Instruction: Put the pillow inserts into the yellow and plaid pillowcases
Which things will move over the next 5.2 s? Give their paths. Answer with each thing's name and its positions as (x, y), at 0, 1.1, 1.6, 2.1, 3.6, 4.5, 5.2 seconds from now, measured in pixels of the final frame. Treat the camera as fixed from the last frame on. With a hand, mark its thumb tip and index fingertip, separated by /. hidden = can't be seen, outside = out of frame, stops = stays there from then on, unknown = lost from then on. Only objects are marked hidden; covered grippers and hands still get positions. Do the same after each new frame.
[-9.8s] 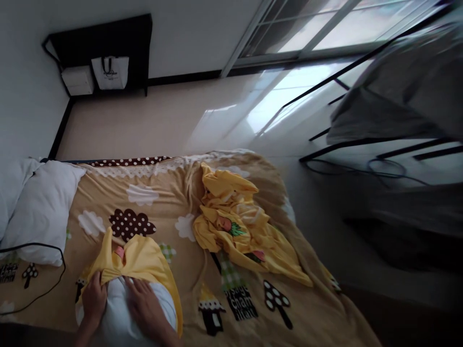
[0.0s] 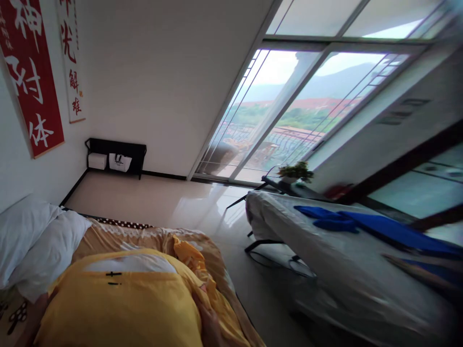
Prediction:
white pillow insert: hidden (125, 279) (125, 279) (131, 262) (130, 291) (131, 287) (130, 278)
yellow zippered pillowcase: hidden (120, 299) (120, 299) (129, 264) (131, 296) (131, 292) (131, 286)

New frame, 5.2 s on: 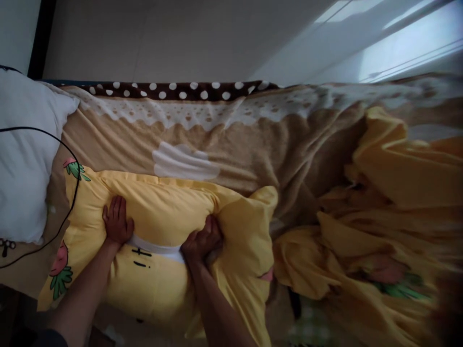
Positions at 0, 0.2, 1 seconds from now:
white pillow insert: (156, 251) (150, 265) (135, 304)
yellow zippered pillowcase: (161, 246) (156, 260) (139, 286)
left hand: (128, 217)/(123, 199) (129, 217)/(122, 199) (103, 277)/(98, 259)
right hand: (195, 231)/(209, 217) (195, 232)/(208, 217) (177, 292)/(183, 279)

